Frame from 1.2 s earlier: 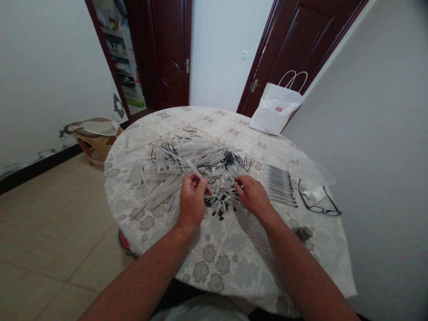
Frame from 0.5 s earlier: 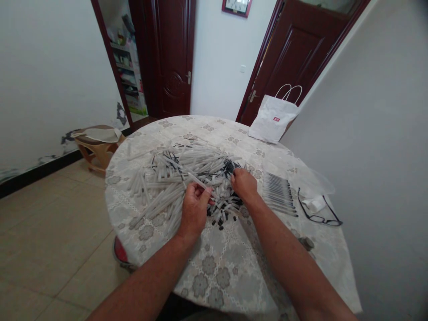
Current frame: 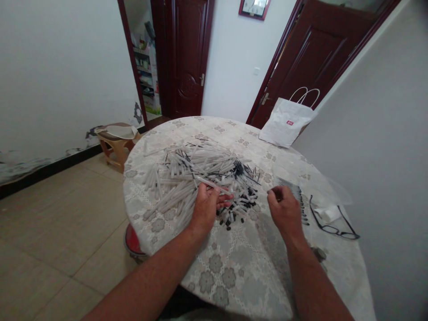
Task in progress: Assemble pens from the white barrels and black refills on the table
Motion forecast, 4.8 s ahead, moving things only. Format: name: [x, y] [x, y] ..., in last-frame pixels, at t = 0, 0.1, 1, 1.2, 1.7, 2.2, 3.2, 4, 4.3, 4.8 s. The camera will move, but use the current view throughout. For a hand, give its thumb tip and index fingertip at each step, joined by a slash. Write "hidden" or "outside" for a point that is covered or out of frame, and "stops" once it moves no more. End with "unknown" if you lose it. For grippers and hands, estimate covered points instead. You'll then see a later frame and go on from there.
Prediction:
translucent white pen barrel: [213, 185] [214, 185] [216, 186] [226, 192] [225, 193] [223, 191] [226, 195] [227, 198] stops
thin black pen refill: [257, 184] [261, 188] [249, 198] [242, 200] hidden hidden hidden hidden hidden hidden
left hand: [221, 187]/[215, 188] [221, 187]/[215, 188] [226, 188]/[220, 189] [236, 197]/[232, 197] [232, 195]/[227, 194] [232, 194]/[226, 192] [238, 200]/[234, 199] [239, 200]/[234, 202] [241, 202]/[235, 203] [242, 206]/[237, 205]
right hand: [270, 192]/[271, 192] [279, 197]/[279, 195] [267, 203]/[266, 202] [253, 211]/[253, 209] [248, 217]/[250, 219] [246, 209]/[246, 207] [247, 210]/[245, 206] [248, 210]/[246, 207] [251, 212]/[248, 209] [251, 215]/[250, 211]

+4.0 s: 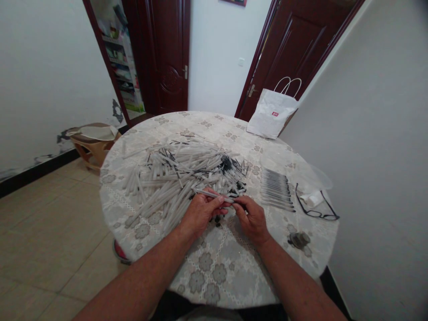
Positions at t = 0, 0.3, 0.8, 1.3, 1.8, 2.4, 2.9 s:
right hand: [236, 205]/[234, 203] [238, 208]/[236, 204] [239, 210]/[238, 206] [237, 210]/[236, 206] [237, 208]/[235, 209] [237, 208]/[235, 208] [237, 208]/[237, 215]

